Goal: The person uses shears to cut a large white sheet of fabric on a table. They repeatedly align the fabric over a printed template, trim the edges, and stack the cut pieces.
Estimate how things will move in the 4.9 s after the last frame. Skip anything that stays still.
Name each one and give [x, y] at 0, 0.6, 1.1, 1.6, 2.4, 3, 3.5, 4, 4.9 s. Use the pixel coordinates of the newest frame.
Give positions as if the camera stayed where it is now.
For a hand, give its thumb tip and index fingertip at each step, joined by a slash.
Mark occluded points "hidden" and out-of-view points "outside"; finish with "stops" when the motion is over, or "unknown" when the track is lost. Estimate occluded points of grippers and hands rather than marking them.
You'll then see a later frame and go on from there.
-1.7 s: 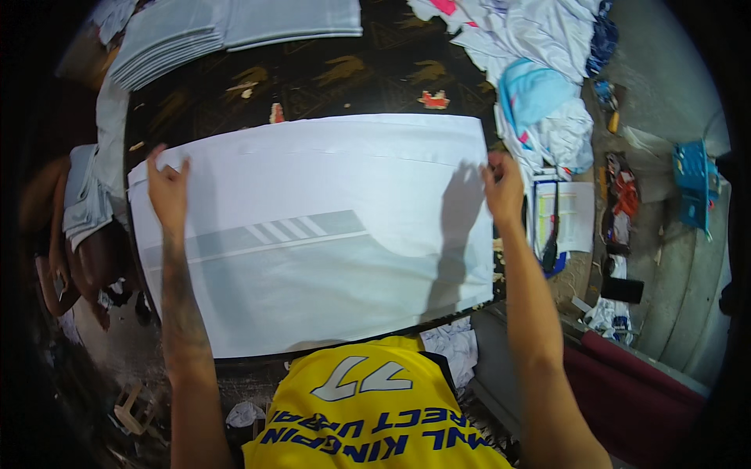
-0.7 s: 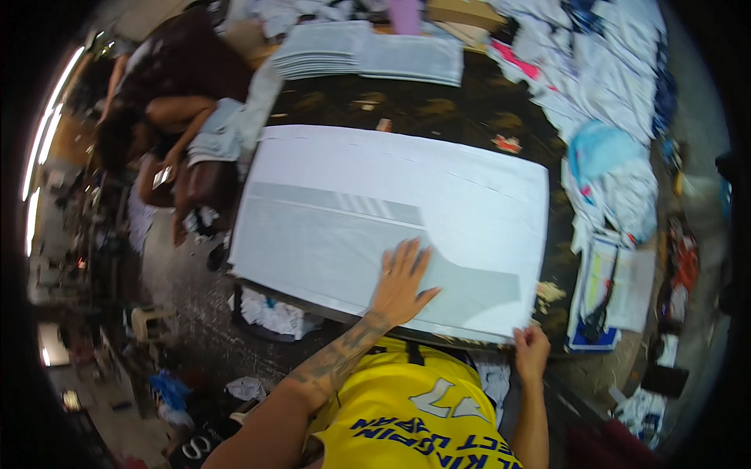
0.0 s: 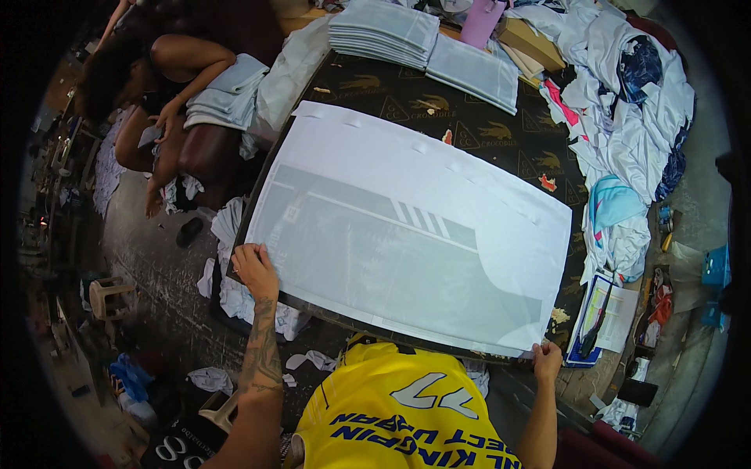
white fabric with grey printed jersey panel: [393, 256] [380, 260] [397, 268] [399, 275] [491, 290] [490, 296] [461, 285] [445, 282] [467, 293]
large shears with green handles: [596, 326] [596, 326] [596, 326] [596, 326] [596, 326] [596, 326] [596, 326] [596, 326] [578, 371]
left hand: [263, 245]/[257, 250] [247, 253]/[238, 253] [226, 245]/[221, 238] [236, 258]/[231, 253] [538, 251]/[542, 249] [540, 251]/[538, 250] [457, 337]/[462, 325] [414, 335]/[421, 327] [495, 352]/[499, 346]
right hand: [536, 345]/[539, 354] [548, 344]/[552, 349] [564, 341]/[563, 346] [546, 351]/[545, 356] [528, 363]/[529, 364] [521, 359]/[523, 367] [543, 326]/[542, 339] [519, 349]/[520, 358] [545, 392]/[548, 393]

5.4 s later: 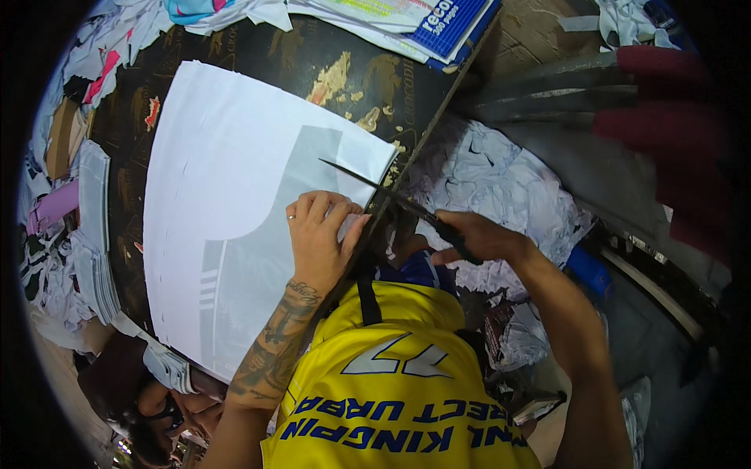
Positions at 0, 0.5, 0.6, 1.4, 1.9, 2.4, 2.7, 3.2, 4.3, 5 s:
white fabric with grey printed jersey panel: [252, 276] [253, 269] [250, 269] [248, 263] [249, 262] [246, 279] [256, 278] [257, 276] [263, 283] [267, 286]
large shears with green handles: [413, 209] [418, 220] [416, 222] [361, 237] [355, 216] [453, 177] [402, 143] [396, 147] [339, 72] [326, 103]
left hand: [361, 217]/[355, 209] [347, 232]/[346, 223] [342, 231]/[342, 223] [326, 234]/[336, 227] [321, 237]/[338, 225] [396, 212]/[395, 191] [365, 201]/[357, 171] [364, 203]/[354, 172] [382, 153]/[354, 144] [380, 150]/[352, 141]
right hand: [433, 265]/[447, 236] [430, 275]/[459, 255] [425, 279]/[457, 263] [332, 294]/[365, 304] [338, 262]/[359, 276] [492, 218]/[504, 204] [448, 189]/[454, 169] [445, 201]/[478, 179] [394, 35]/[376, 12] [377, 74]/[365, 41]

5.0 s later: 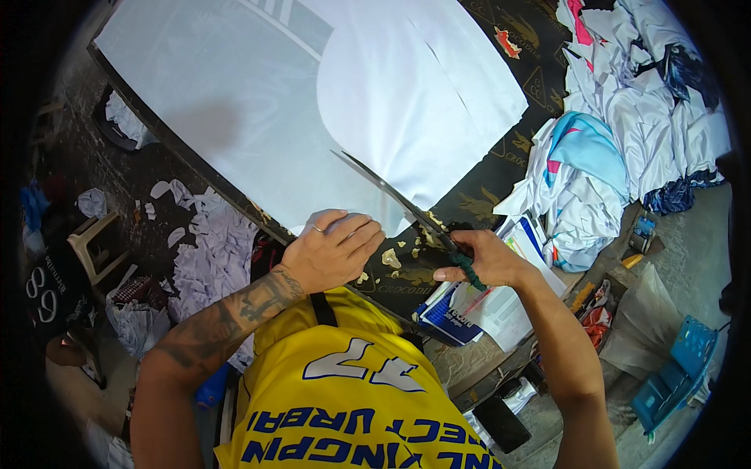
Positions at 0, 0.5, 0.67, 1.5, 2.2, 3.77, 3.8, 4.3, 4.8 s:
white fabric with grey printed jersey panel: [246, 100] [248, 91] [242, 79] [220, 77] [214, 71] [212, 90] [214, 88] [225, 81] [231, 88]
large shears with green handles: [420, 220] [409, 219] [394, 220] [303, 153] [367, 164] [327, 26] [325, 25] outside outside
left hand: [362, 255]/[378, 234] [361, 255]/[374, 238] [365, 265]/[378, 241] [239, 230]/[257, 221] [274, 134]/[300, 108] [299, 129]/[319, 89] [300, 128]/[320, 88] [302, 120]/[319, 85] [297, 125]/[321, 88]
right hand: [434, 278]/[458, 263] [414, 279]/[444, 267] [394, 282]/[426, 272] [246, 204]/[281, 242] [343, 210]/[366, 238] [314, 56]/[376, 67] [310, 51]/[374, 64] [278, 20]/[341, 22] [267, 2]/[321, 5]

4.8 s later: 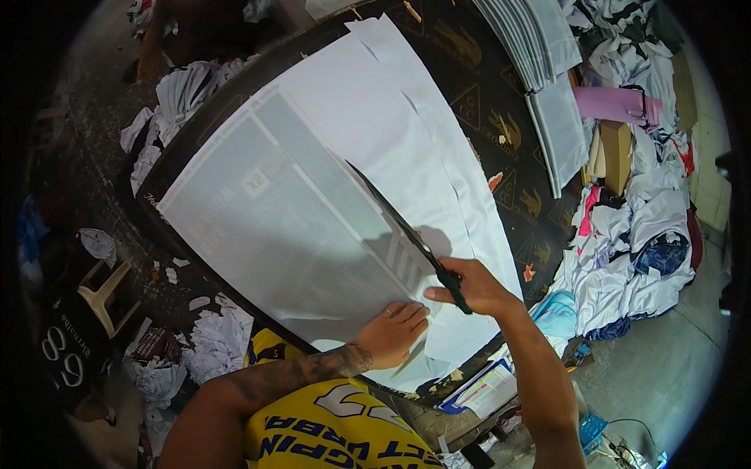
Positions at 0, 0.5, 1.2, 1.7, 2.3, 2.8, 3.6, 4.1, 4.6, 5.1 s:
white fabric with grey printed jersey panel: [311, 246] [312, 243] [311, 220] [311, 220] [338, 260] [341, 230] [352, 275] [357, 291] [365, 301] [378, 321]
large shears with green handles: [414, 239] [390, 206] [440, 192] [370, 422] [336, 389] [303, 380] [341, 365] [358, 368] [375, 368] [399, 386]
large white fabric offcut: hidden hidden [432, 146] [496, 330] [350, 452] hidden hidden hidden hidden hidden
left hand: [407, 346]/[422, 323] [413, 343]/[423, 325] [394, 283]/[409, 251] [481, 354]/[485, 349] [428, 348]/[444, 342] [366, 366]/[375, 362] [381, 349]/[401, 340] [380, 351]/[401, 340] [376, 349]/[399, 341] [390, 352]/[400, 345]
right hand: [417, 293]/[443, 285] [390, 267]/[433, 260] [419, 241]/[442, 260] [355, 416]/[345, 426] [313, 391]/[297, 402] [281, 391]/[276, 379] [325, 372]/[304, 362] [348, 373]/[322, 365] [370, 365]/[346, 372] [385, 387]/[369, 393]

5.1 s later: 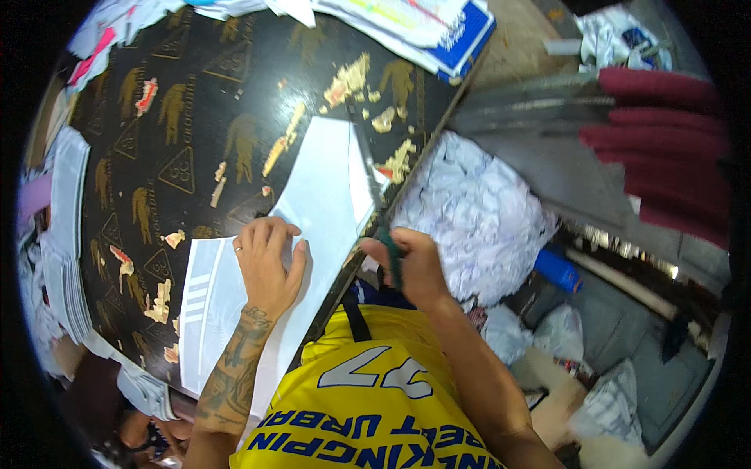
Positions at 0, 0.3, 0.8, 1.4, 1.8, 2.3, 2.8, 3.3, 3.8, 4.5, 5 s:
white fabric with grey printed jersey panel: [293, 240] [265, 284] [265, 261] [227, 310] [229, 316] [234, 314] [245, 308] [246, 307] [238, 306] [232, 315] [238, 306]
large shears with green handles: [377, 199] [461, 119] [379, 149] [385, 117] [406, 113] [455, 164] [410, 198] [397, 205] [381, 213] [365, 173] [384, 130]
left hand: [304, 249]/[295, 233] [438, 207]/[428, 185] [189, 335]/[177, 359] [355, 205]/[344, 200] [285, 275]/[280, 277] [349, 264]/[336, 263] [370, 251]/[361, 250] [371, 252]/[362, 251] [373, 256]/[364, 251] [366, 242]/[339, 231] [390, 210]/[350, 196]
right hand: [360, 247]/[382, 259] [457, 173]/[490, 188] [400, 193]/[434, 196] [413, 159]/[445, 158] [448, 144]/[475, 133] [497, 181]/[490, 157] [459, 228]/[463, 199] [448, 233]/[463, 206] [425, 247]/[450, 211] [423, 194]/[430, 174] [431, 138]/[426, 109]

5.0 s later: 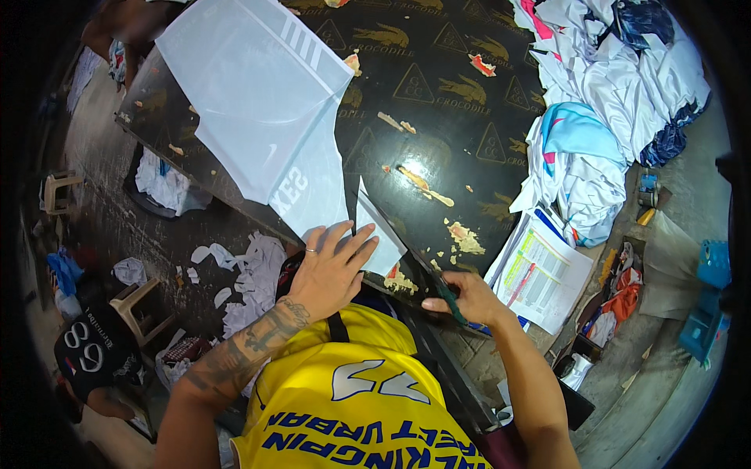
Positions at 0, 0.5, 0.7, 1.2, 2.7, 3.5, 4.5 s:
white fabric with grey printed jersey panel: [272, 117] [271, 119] [266, 112] [255, 78] [258, 74] [259, 71] [259, 90]
large shears with green handles: [425, 267] [420, 254] [445, 254] [357, 247] [321, 182] [330, 151] [465, 259]
left hand: [358, 277]/[373, 242] [353, 258]/[368, 230] [282, 173]/[281, 149] [289, 157]/[285, 151] [285, 170]/[296, 158] [284, 170]/[299, 161] [348, 186]/[352, 175]
right hand: [425, 307]/[442, 299] [423, 293]/[443, 294] [439, 303]/[449, 305] [343, 293]/[363, 299] [278, 216]/[297, 245] [293, 182]/[312, 217] [443, 295]/[453, 299]

